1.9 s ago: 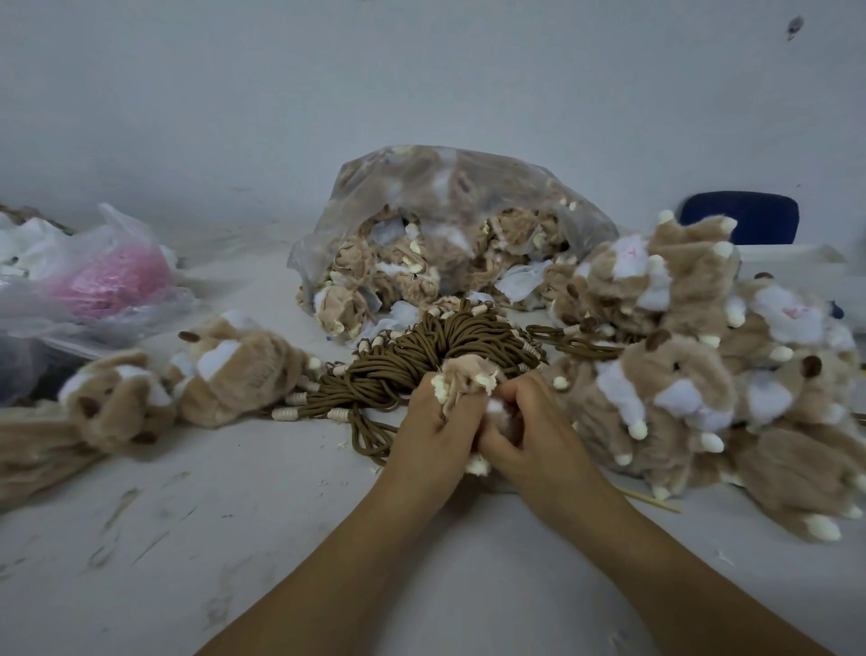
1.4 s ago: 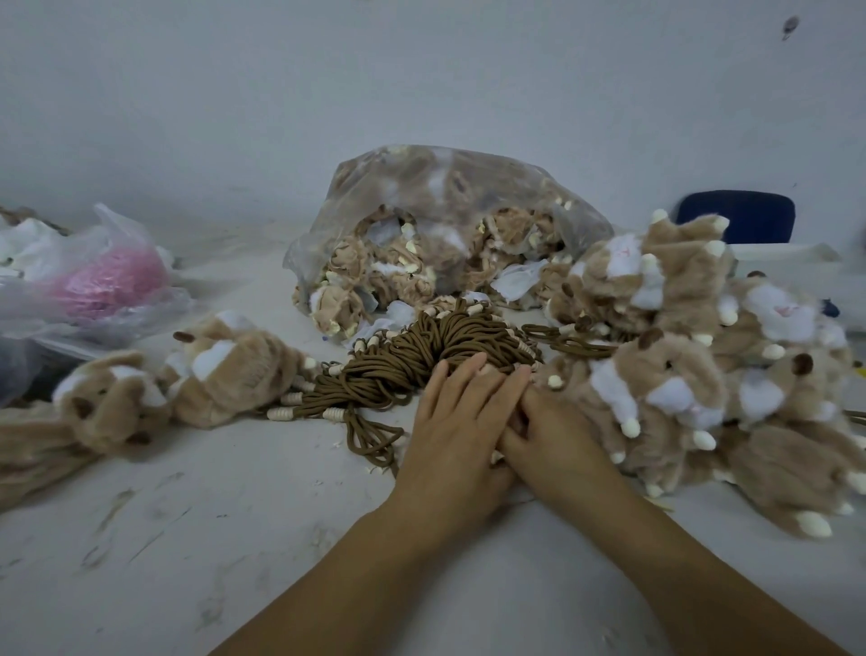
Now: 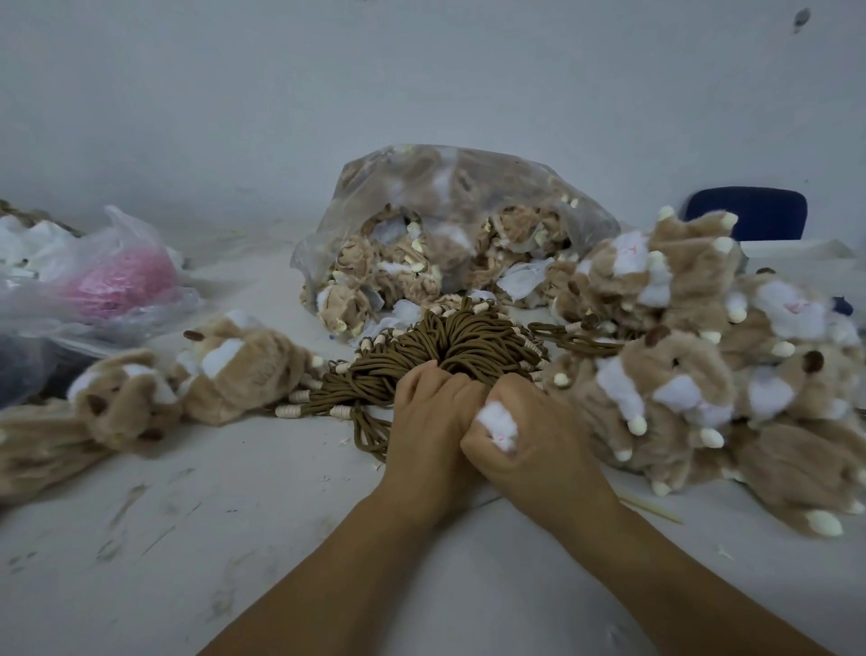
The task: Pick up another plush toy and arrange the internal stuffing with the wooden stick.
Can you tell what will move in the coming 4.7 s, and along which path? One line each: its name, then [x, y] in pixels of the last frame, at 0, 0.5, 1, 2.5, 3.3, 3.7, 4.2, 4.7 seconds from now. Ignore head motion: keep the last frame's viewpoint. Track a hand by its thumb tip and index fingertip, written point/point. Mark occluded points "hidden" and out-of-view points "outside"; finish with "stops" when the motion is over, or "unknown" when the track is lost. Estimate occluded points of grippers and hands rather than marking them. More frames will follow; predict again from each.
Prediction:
tan and white plush hamster toy: [495, 426] [515, 399] [502, 427] [488, 407] [515, 424] [496, 431] [481, 374] [507, 384]
left hand: [497, 423]/[482, 420] [469, 400]/[461, 354] [493, 416]/[507, 392] [437, 362]/[464, 362] [478, 382]/[477, 388] [468, 395]/[463, 397] [465, 386]/[480, 375] [494, 405]/[497, 374]
right hand: [473, 424]/[502, 424] [546, 359]/[548, 391] [493, 386]/[504, 409] [506, 394]/[498, 395] [553, 355]/[523, 391] [504, 376]/[506, 411] [469, 406]/[471, 391] [500, 384]/[511, 399]

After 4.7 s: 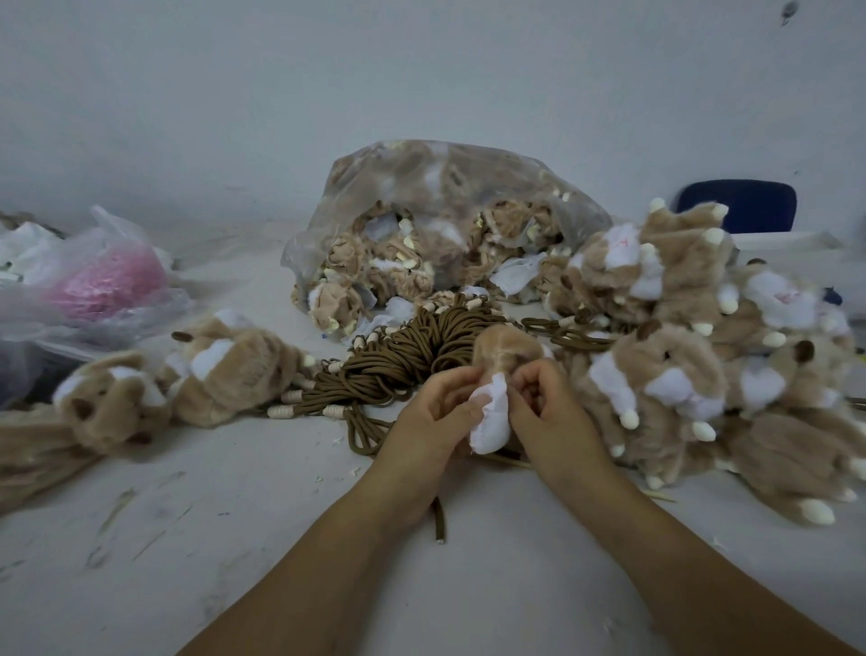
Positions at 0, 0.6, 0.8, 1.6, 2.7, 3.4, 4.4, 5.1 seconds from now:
tan and white plush hamster toy: [501, 379] [478, 375] [478, 377] [502, 385] [488, 386] [491, 386] [480, 381] [490, 387]
left hand: [487, 400]/[490, 369] [458, 393]/[450, 397] [448, 392]/[440, 399] [487, 401]/[495, 392] [474, 390]/[468, 406] [487, 406]/[472, 411] [464, 396]/[454, 401] [484, 405]/[467, 406]
right hand: [493, 379]/[504, 394] [468, 401]/[475, 411] [458, 414]/[465, 421] [503, 383]/[509, 396] [477, 391]/[485, 397] [482, 393]/[487, 411] [473, 411]/[472, 395] [496, 389]/[488, 402]

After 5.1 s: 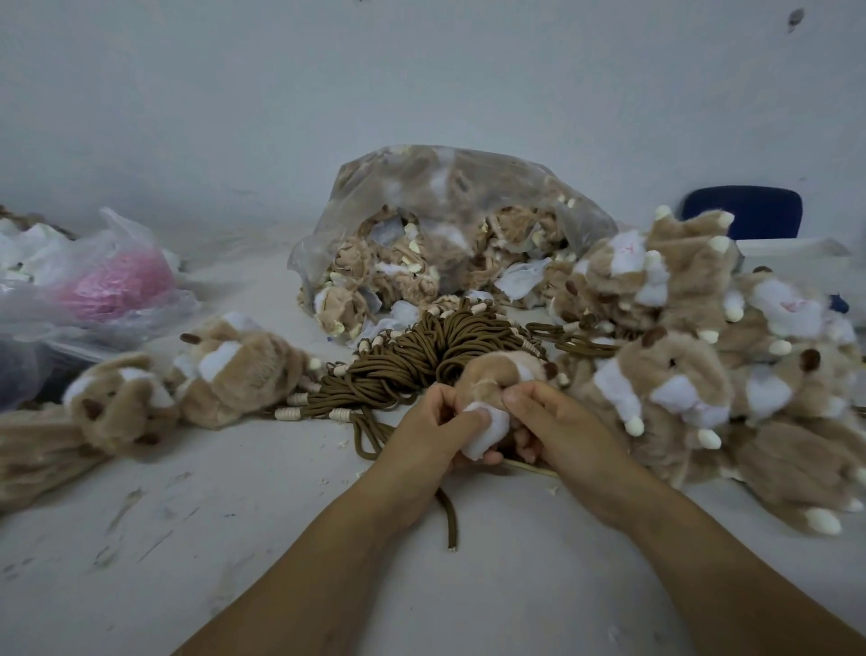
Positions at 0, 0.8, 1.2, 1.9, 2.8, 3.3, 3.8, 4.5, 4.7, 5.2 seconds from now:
tan and white plush hamster toy: [495, 392] [500, 388] [499, 386] [499, 391] [491, 372] [491, 387] [497, 393] [484, 390] [489, 395] [489, 402]
left hand: [489, 410]/[472, 411] [491, 408]/[480, 409] [487, 403]/[475, 404] [499, 400]/[484, 411] [462, 388]/[454, 400] [474, 397]/[459, 412] [493, 393]/[484, 409] [466, 404]/[451, 417] [473, 379]/[482, 401] [486, 394]/[493, 386]
right hand: [501, 394]/[493, 407] [489, 410]/[506, 413] [489, 410]/[501, 416] [492, 401]/[505, 408] [486, 403]/[491, 382] [478, 416]/[500, 423] [490, 406]/[515, 413] [476, 422]/[491, 425] [484, 414]/[502, 421] [487, 410]/[507, 417]

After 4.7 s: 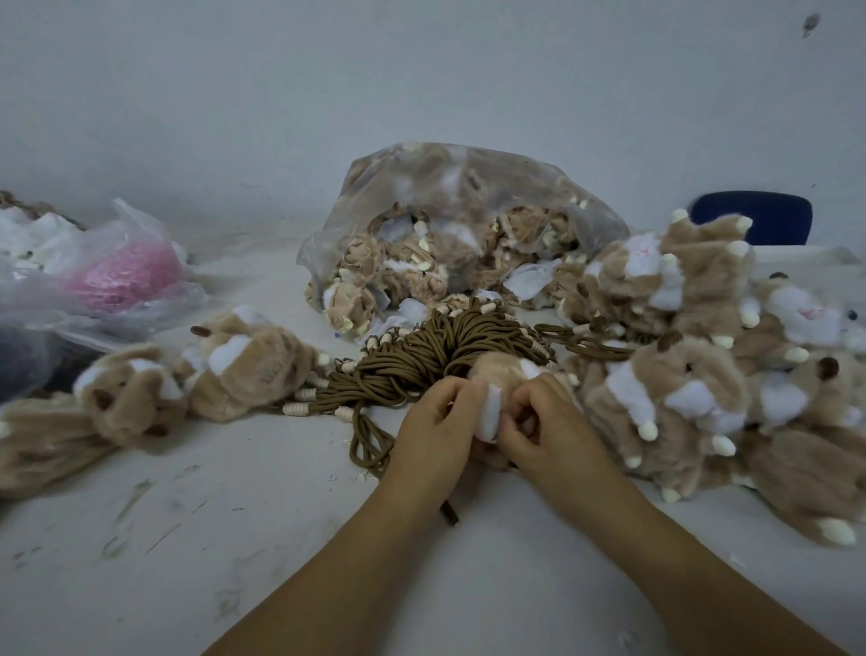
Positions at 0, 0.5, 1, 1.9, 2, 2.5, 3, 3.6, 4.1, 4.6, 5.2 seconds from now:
tan and white plush hamster toy: [501, 395] [500, 402] [482, 404] [517, 424] [512, 423] [514, 430] [488, 413] [503, 418] [516, 413] [503, 422] [509, 409]
left hand: [484, 379]/[493, 402] [498, 394]/[504, 387] [478, 393]/[451, 405] [503, 389]/[493, 423] [490, 386]/[484, 420] [509, 399]/[497, 421] [447, 371]/[463, 403] [471, 378]/[472, 411] [505, 393]/[496, 424] [478, 381]/[474, 419] [516, 396]/[505, 354]
right hand: [494, 415]/[513, 422] [498, 410]/[519, 418] [489, 428]/[502, 428] [515, 394]/[522, 405] [515, 397]/[521, 414] [504, 406]/[512, 424] [486, 414]/[482, 397] [497, 405]/[507, 405] [506, 404]/[522, 414] [498, 408]/[512, 420] [510, 404]/[528, 421]

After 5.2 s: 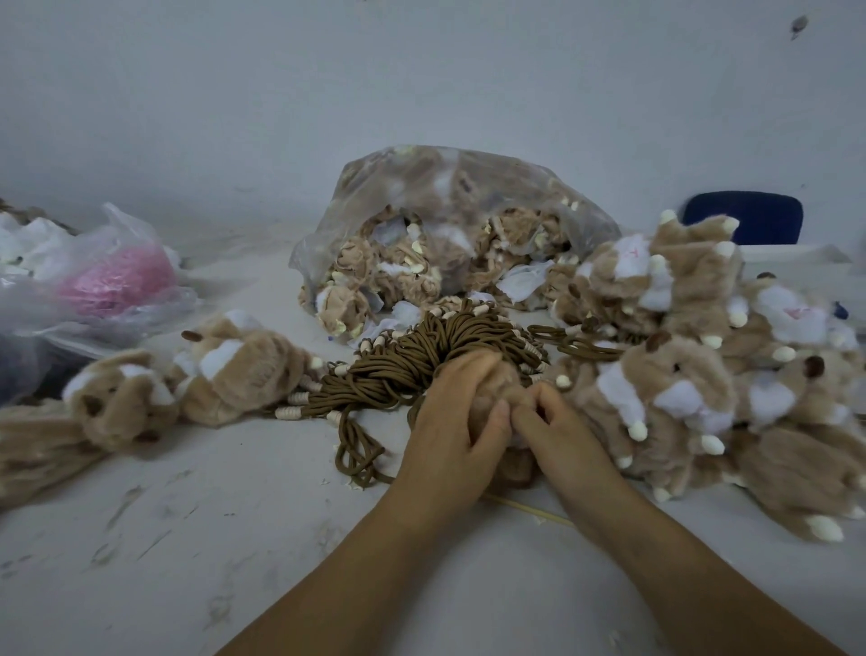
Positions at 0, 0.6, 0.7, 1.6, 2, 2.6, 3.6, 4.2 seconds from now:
tan and white plush hamster toy: [501, 411] [475, 416] [476, 413] [481, 418] [500, 409] [483, 408] [491, 407] [477, 419]
left hand: [507, 398]/[497, 356] [468, 397]/[460, 395] [469, 394]/[460, 391] [482, 407]/[460, 403] [497, 408]/[489, 363] [455, 374]/[454, 397] stops
right hand: [502, 405]/[519, 423] [482, 421]/[481, 409] [484, 421]/[482, 408] [487, 413]/[499, 421] [524, 380]/[529, 388] [496, 391]/[515, 404] [551, 344]/[551, 354] [497, 398]/[507, 407]

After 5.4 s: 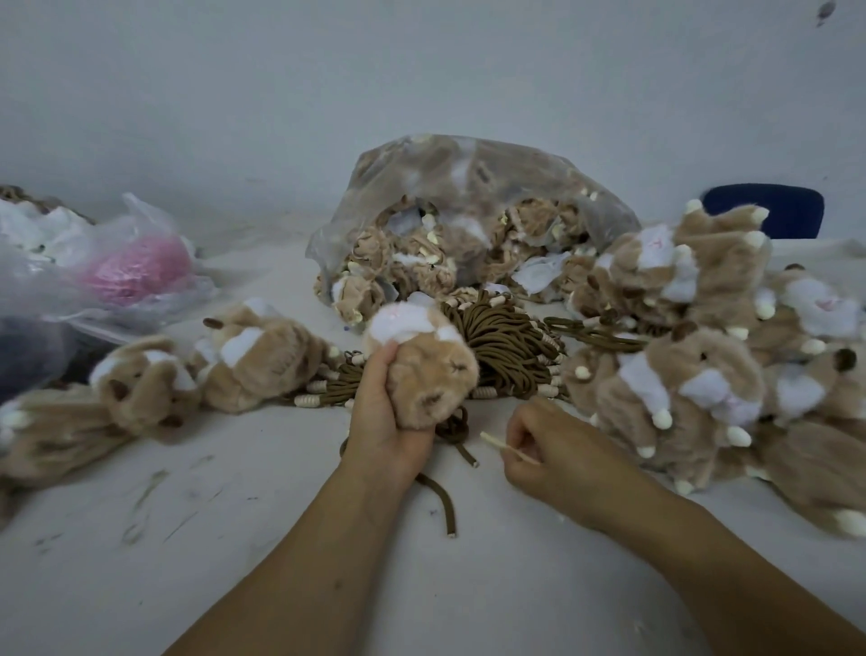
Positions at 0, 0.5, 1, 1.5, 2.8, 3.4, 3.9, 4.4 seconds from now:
tan and white plush hamster toy: [422, 365] [438, 368] [488, 357] [479, 352] [492, 393] [492, 397] [489, 392] [513, 381]
thin wooden stick: [517, 453] [486, 415] [529, 423] [512, 411] [532, 398] [513, 387] [540, 414] [650, 488]
left hand: [404, 339]/[426, 333] [420, 338]/[447, 340] [521, 383]/[525, 368] [476, 351]/[521, 359] [475, 357]/[468, 374] [457, 345]/[482, 366] [478, 352]/[477, 366] [501, 372]/[505, 407]
right hand: [496, 448]/[514, 448] [491, 428]/[471, 410] [499, 414]/[497, 410] [490, 414]/[484, 393] [504, 393]/[513, 396] [510, 390]/[512, 411] [506, 397]/[515, 417] [529, 386]/[529, 404]

